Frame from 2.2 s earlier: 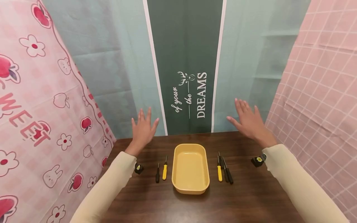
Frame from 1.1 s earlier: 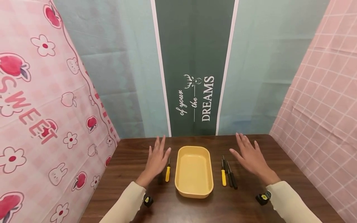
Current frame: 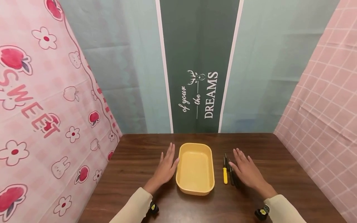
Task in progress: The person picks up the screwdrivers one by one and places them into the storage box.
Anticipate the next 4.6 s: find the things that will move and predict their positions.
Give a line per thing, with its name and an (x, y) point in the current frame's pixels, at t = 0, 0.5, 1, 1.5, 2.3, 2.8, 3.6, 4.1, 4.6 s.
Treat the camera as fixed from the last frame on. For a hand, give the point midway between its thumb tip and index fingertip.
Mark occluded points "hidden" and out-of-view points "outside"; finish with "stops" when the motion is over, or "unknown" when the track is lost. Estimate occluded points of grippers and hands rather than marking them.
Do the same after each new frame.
left hand: (180, 153) (184, 158) stops
right hand: (237, 158) (235, 167) (236, 172) (235, 174) (239, 174) (240, 176) stops

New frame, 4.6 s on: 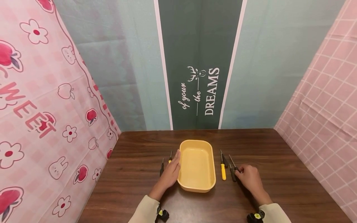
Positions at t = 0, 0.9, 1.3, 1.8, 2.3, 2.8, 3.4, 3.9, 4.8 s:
black-handled screwdriver: (236, 168) (238, 167) (238, 165) (236, 164) (233, 164) (231, 165) (231, 164) (231, 163) (229, 165)
right hand: (243, 175) (245, 173) (244, 171) (243, 170) (240, 170) (238, 170) stops

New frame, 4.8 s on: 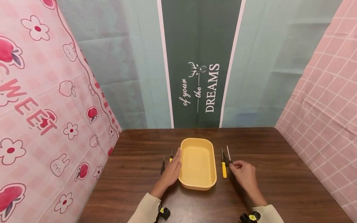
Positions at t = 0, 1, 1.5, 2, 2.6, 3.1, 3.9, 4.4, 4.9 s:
black-handled screwdriver: (230, 162) (226, 161) (224, 161) (222, 160) (220, 159) (218, 158) (215, 158) (211, 160) (209, 161)
right hand: (237, 168) (232, 167) (230, 167) (227, 164) (225, 163) (224, 163) (221, 163) (217, 165) (213, 165)

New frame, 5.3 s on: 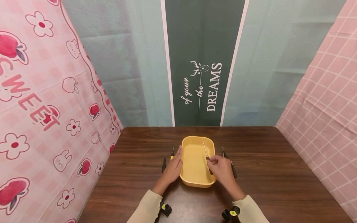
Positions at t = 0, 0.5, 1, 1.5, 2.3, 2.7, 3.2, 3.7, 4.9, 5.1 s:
black-handled screwdriver: (208, 159) (207, 159) (205, 159) (203, 159) (200, 160) (198, 160) (196, 161) (194, 161) (195, 164) (195, 165)
right hand: (213, 164) (212, 164) (210, 164) (208, 163) (204, 165) (203, 166) (200, 166) (199, 166) (201, 170) (202, 171)

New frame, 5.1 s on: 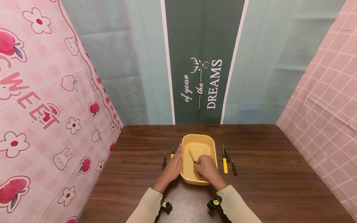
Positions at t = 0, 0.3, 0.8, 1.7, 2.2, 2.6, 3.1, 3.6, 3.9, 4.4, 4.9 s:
black-handled screwdriver: (195, 163) (195, 163) (195, 163) (194, 165) (193, 166) (191, 166) (188, 165) (185, 165) stops
right hand: (202, 169) (202, 169) (202, 169) (200, 171) (198, 171) (195, 172) (192, 171) (189, 171) (188, 171) (190, 167) (194, 162)

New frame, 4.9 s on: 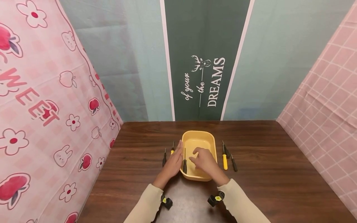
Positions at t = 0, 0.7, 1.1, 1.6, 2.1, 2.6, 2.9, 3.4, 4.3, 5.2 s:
right hand: (195, 158) (203, 155) (209, 154) (214, 154) (221, 152) (226, 150) (228, 151) (233, 152) (233, 158) (231, 161)

